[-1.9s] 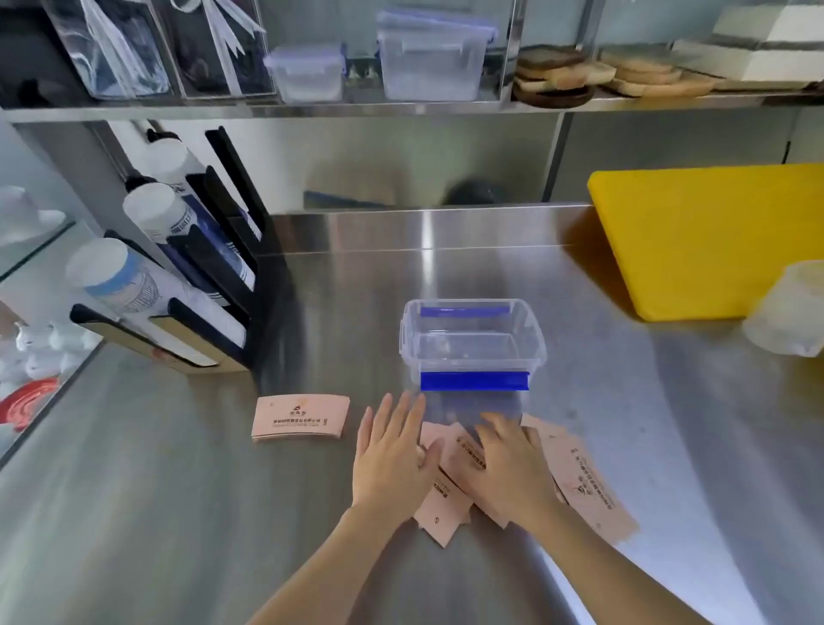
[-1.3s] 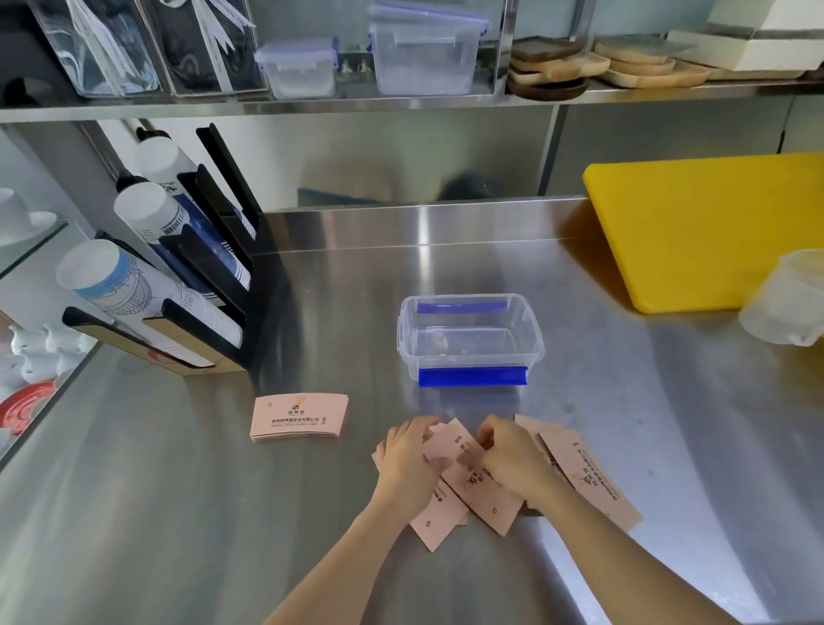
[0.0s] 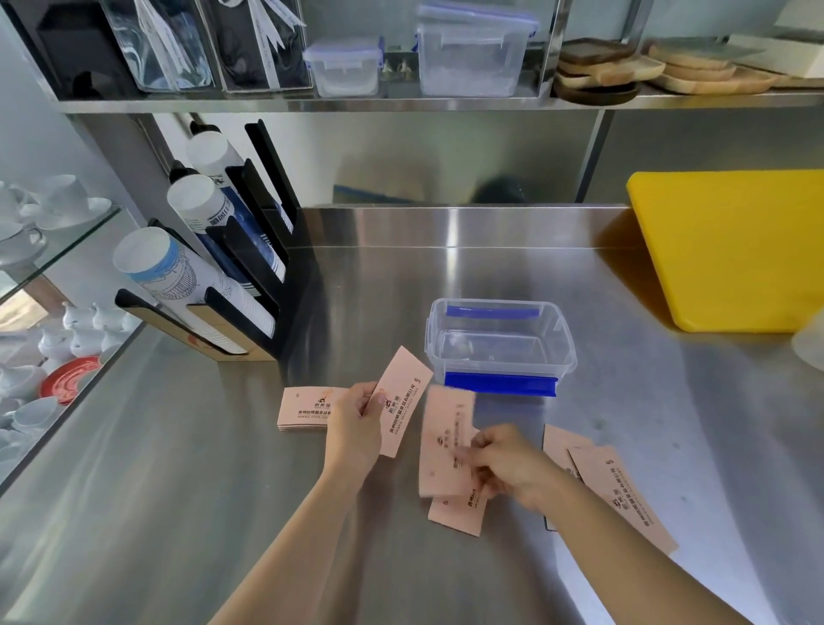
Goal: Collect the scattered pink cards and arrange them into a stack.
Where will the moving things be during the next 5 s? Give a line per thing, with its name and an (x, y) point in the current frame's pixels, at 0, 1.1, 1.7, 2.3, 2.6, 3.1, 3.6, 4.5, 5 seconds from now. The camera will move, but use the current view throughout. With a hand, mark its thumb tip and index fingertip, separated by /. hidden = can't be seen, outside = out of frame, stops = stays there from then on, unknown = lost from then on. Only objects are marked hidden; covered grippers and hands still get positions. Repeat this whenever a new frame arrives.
bunch of pink cards: (398, 398) (414, 422) (432, 429) (471, 416) (479, 413) (475, 393) (473, 419) (457, 401) (476, 424)
pink card: (460, 504) (448, 484) hidden hidden hidden hidden hidden hidden hidden
pink card: (623, 499) (623, 499) (623, 499) (623, 505) (621, 512) (490, 412) hidden hidden hidden
pink card: (560, 457) (560, 457) (560, 457) (560, 457) (560, 457) (560, 457) (560, 457) (504, 399) hidden
left hand: (380, 390)/(391, 389) (391, 414)/(404, 401) (412, 426)/(422, 408) (435, 413)/(440, 402) (444, 411)/(450, 400) (435, 408)/(452, 398) (439, 415)/(446, 402) (432, 403)/(442, 393) (446, 423)/(449, 406)
right hand: (454, 456)/(465, 457) (453, 460)/(462, 450) (448, 427)/(450, 415) (616, 501)/(569, 432) (609, 503)/(591, 464) (536, 421)/(534, 426) (503, 447)/(504, 393) (524, 416)/(526, 408) (495, 431)/(499, 390)

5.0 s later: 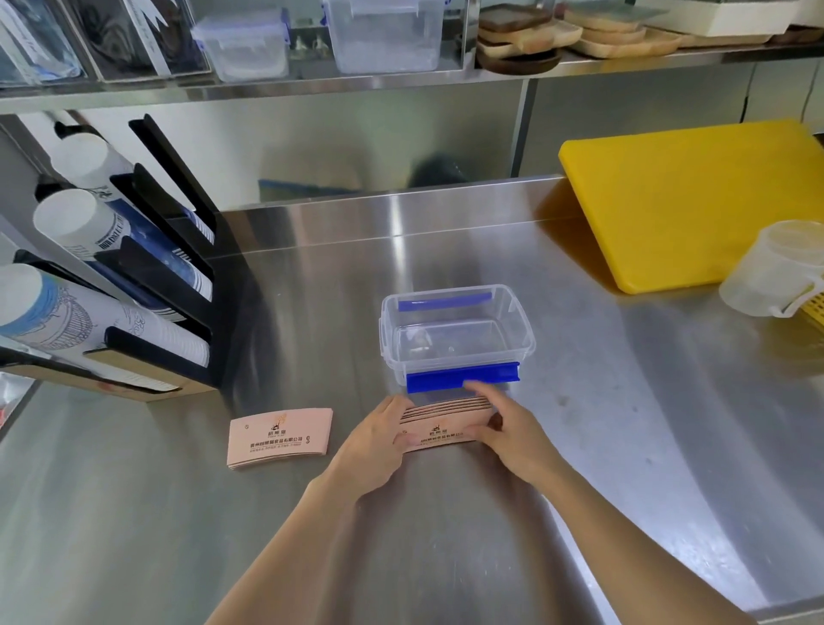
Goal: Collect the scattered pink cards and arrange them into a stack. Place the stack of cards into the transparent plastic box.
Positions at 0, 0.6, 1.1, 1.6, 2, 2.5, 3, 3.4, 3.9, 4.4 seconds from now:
bunch of pink cards: (445, 424) (410, 416) (307, 408) (282, 427) (284, 431) (288, 442) (285, 447) (297, 456) (309, 464) (302, 475)
left hand: (415, 428)/(415, 410) (377, 430)/(371, 428) (272, 429)/(265, 415) (244, 432)/(244, 433) (248, 439)/(244, 439) (267, 477)/(251, 444) (239, 426)/(249, 451) (249, 436)/(260, 419) (256, 446)/(285, 443) (286, 519)/(271, 466)
right hand: (465, 429)/(464, 384) (456, 411)/(443, 396) (356, 398)/(355, 387) (324, 416)/(328, 423) (309, 428)/(330, 424) (318, 448)/(316, 417) (323, 402)/(311, 413) (331, 417)/(315, 420) (346, 419)/(333, 432) (346, 419)/(335, 432)

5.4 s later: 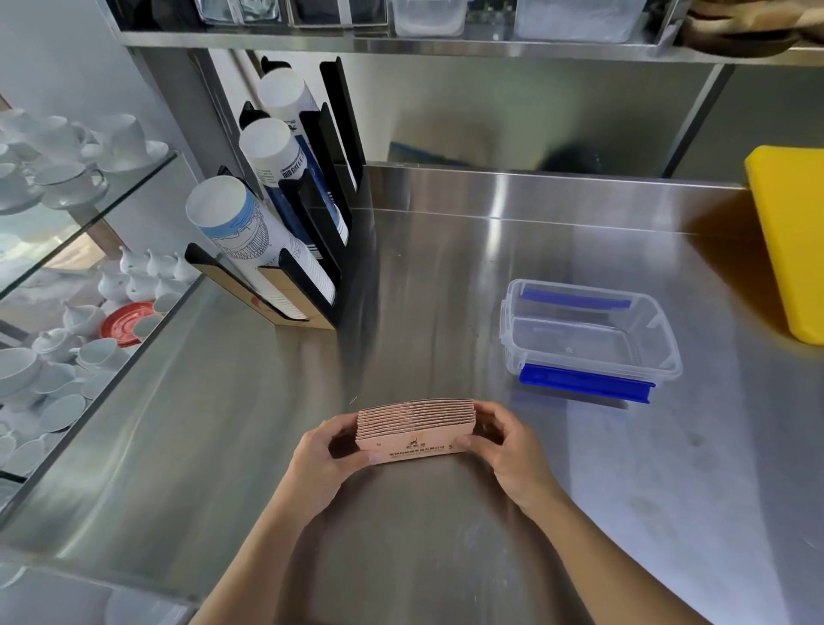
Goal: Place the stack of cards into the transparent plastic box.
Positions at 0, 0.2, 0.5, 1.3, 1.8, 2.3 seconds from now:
bunch of pink cards: (416, 430) (426, 416) (496, 344) (578, 319) (571, 336) (573, 338)
left hand: (379, 455)/(378, 418) (388, 437)/(381, 406) (447, 357)/(412, 360) (545, 307)/(526, 296) (535, 335)/(520, 311) (536, 337)/(534, 322)
right hand: (455, 439)/(462, 408) (466, 422)/(479, 396) (545, 352)/(569, 343) (624, 330)/(625, 330) (617, 335)/(616, 330) (618, 335)/(616, 329)

